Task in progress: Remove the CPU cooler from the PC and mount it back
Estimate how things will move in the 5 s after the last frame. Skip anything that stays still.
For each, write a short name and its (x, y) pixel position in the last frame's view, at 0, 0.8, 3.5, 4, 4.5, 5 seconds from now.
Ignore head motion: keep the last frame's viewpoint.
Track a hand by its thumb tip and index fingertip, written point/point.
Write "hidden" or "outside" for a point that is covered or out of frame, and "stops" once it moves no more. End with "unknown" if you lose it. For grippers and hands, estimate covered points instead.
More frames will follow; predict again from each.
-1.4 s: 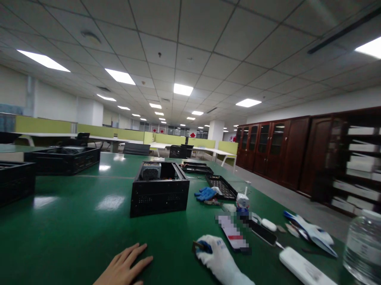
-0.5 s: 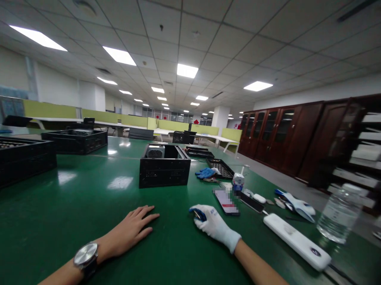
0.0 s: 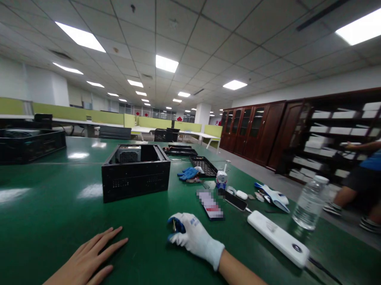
open black PC case: (136, 172) (137, 172) (106, 244) stops
round black CPU cooler fan: hidden hidden hidden hidden outside (65, 258)
small thin CPU chip: (174, 226) (176, 220) hidden hidden (103, 187) (188, 200)
left hand: (111, 264)/(124, 239) (142, 161)/(134, 162) unknown
right hand: (167, 239)/(170, 223) (170, 232)/(169, 211) (71, 284)/(74, 271) outside/(69, 270) (103, 195)/(94, 191) (190, 202)/(187, 196)

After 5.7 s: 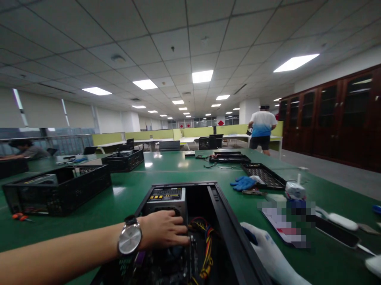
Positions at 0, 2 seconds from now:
open black PC case: (182, 241) (184, 197)
round black CPU cooler fan: (165, 241) (183, 189)
left hand: (181, 240)/(186, 241) (184, 228)/(202, 226)
right hand: (239, 237)/(230, 232) (240, 236)/(237, 223)

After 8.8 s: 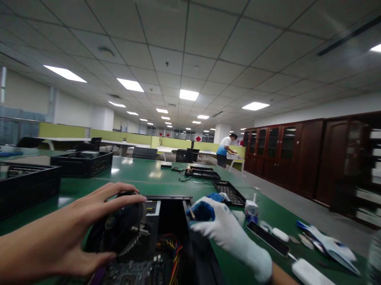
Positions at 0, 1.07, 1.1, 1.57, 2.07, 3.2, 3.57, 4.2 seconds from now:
round black CPU cooler fan: (121, 226) (97, 254) (98, 254) (99, 250) hidden (128, 271) stops
left hand: (108, 242)/(137, 196) (80, 284)/(124, 216) (80, 283)/(124, 216) (84, 279)/(123, 214) unknown

